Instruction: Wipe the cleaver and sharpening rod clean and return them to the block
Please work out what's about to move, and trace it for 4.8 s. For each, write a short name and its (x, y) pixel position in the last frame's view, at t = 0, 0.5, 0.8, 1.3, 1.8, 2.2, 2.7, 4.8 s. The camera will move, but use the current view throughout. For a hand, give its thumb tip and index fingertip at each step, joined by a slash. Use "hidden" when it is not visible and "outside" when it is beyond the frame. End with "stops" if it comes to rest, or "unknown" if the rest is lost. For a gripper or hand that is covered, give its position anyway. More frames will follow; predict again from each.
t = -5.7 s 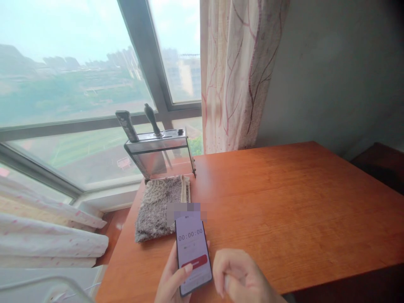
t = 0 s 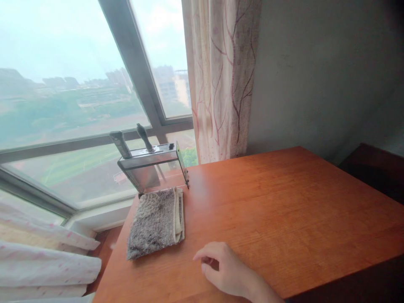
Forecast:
folded gray towel: (157, 222) (157, 222) (157, 222) (157, 222) (166, 224) (204, 226) (203, 219) (203, 219)
clear and steel knife block: (155, 169) (155, 169) (155, 169) (155, 169) (155, 169) (155, 169) (155, 169) (187, 163)
steel cleaver with dark handle: (136, 167) (136, 167) (136, 167) (136, 167) (136, 167) (136, 167) (136, 167) (173, 161)
right hand: (208, 269)/(196, 264) (206, 264)/(194, 262) (206, 244)/(196, 242) (197, 225)/(191, 217) (185, 214)/(187, 198) (224, 216)/(223, 199) (216, 191)/(217, 177) (209, 167)/(207, 155)

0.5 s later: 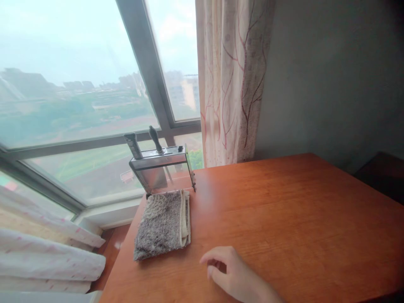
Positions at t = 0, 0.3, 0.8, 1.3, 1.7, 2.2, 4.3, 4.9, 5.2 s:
folded gray towel: (163, 224) (163, 224) (163, 224) (174, 226) (213, 231) (214, 224) stops
clear and steel knife block: (164, 171) (164, 171) (164, 171) (164, 171) (164, 171) (164, 171) (195, 166) (211, 163) (211, 163)
steel cleaver with dark handle: (146, 168) (146, 168) (146, 168) (146, 168) (146, 168) (146, 168) (181, 163) (198, 161) (198, 161)
right hand: (213, 271)/(201, 268) (213, 250)/(202, 247) (204, 229)/(198, 221) (192, 217)/(193, 201) (231, 222)/(230, 204) (223, 196)/(224, 181) (216, 170)/(215, 159) (236, 181)/(239, 168) (233, 214)/(232, 195)

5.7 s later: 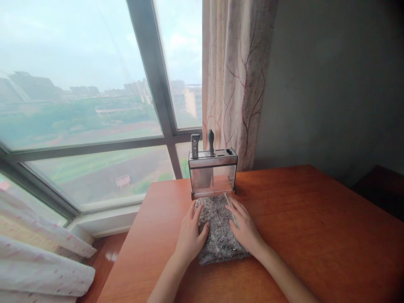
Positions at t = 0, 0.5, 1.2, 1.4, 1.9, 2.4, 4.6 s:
folded gray towel: (220, 230) (221, 229) (223, 230) (221, 232) (218, 226) (217, 222) (226, 221)
left hand: (206, 223)/(203, 206) (207, 226)/(207, 209) (209, 229)/(210, 211) (209, 231)/(212, 212) (210, 224)/(211, 208) (202, 212)/(201, 200) unknown
right hand: (234, 221)/(226, 207) (227, 209)/(230, 199) (240, 213)/(237, 201) (233, 219)/(228, 204) (226, 227)/(222, 211) (226, 224)/(223, 210) (228, 224)/(224, 211)

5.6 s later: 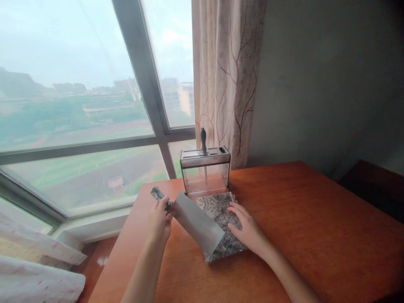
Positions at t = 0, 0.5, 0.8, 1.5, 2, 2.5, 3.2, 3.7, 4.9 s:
folded gray towel: (221, 223) (221, 228) (220, 226) (222, 228) (211, 224) (196, 222) (190, 234) (190, 238) (187, 235)
steel cleaver with dark handle: (194, 221) (202, 219) (202, 221) (200, 227) (205, 242) (200, 246) (194, 252) (189, 248) (197, 250)
left hand: (171, 197)/(168, 199) (180, 202)/(179, 204) (180, 202)/(180, 205) (176, 199)/(176, 211) (177, 199)/(181, 210) (176, 199)/(179, 210) (174, 199)/(178, 210) (171, 199)/(174, 209) (177, 201)/(180, 212)
right hand: (232, 222)/(229, 210) (226, 214)/(228, 211) (228, 214)/(225, 211) (228, 207)/(223, 209) (222, 209)/(217, 212) (222, 205)/(211, 213) (200, 227)/(199, 212) (199, 233)/(198, 221) (209, 221)/(205, 218)

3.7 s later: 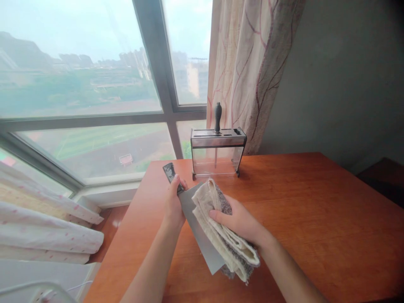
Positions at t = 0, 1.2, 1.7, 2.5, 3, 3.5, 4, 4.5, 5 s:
folded gray towel: (224, 229) (231, 223) (220, 220) (214, 221) (218, 237) (222, 248) (216, 235) (227, 251) (221, 232)
steel cleaver with dark handle: (197, 226) (205, 228) (199, 228) (205, 244) (197, 241) (190, 204) (198, 246) (187, 205) (190, 201)
left hand: (180, 177)/(183, 186) (187, 179)/(189, 190) (182, 180)/(187, 189) (191, 182)/(194, 193) (185, 179)/(190, 190) (173, 179)/(180, 187) (182, 180)/(188, 190) (161, 177)/(168, 185) (176, 181)/(183, 189)
right hand: (210, 213)/(208, 202) (221, 202)/(215, 199) (220, 202)/(214, 191) (206, 203)/(207, 192) (209, 216)/(207, 208) (212, 220)/(210, 220) (208, 208)/(205, 204) (215, 225)/(210, 220) (206, 219)/(205, 203)

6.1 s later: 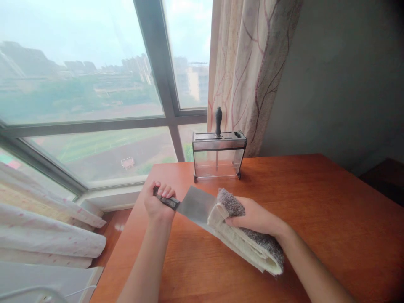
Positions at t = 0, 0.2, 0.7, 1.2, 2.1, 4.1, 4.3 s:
folded gray towel: (244, 233) (242, 230) (218, 220) (232, 217) (251, 201) (251, 208) (250, 206)
steel cleaver with dark handle: (198, 208) (197, 207) (194, 224) (189, 197) (216, 187) (221, 188) (221, 183)
left hand: (158, 181)/(157, 188) (162, 181)/(161, 187) (162, 179)/(162, 186) (137, 187)/(137, 193) (190, 185)/(199, 191) (189, 193)/(198, 194) (190, 190)/(199, 191)
right hand: (228, 224)/(223, 212) (225, 225)/(220, 213) (205, 216)/(202, 202) (226, 201)/(224, 196) (258, 185)/(252, 184) (267, 185)/(262, 183) (262, 185)/(254, 186)

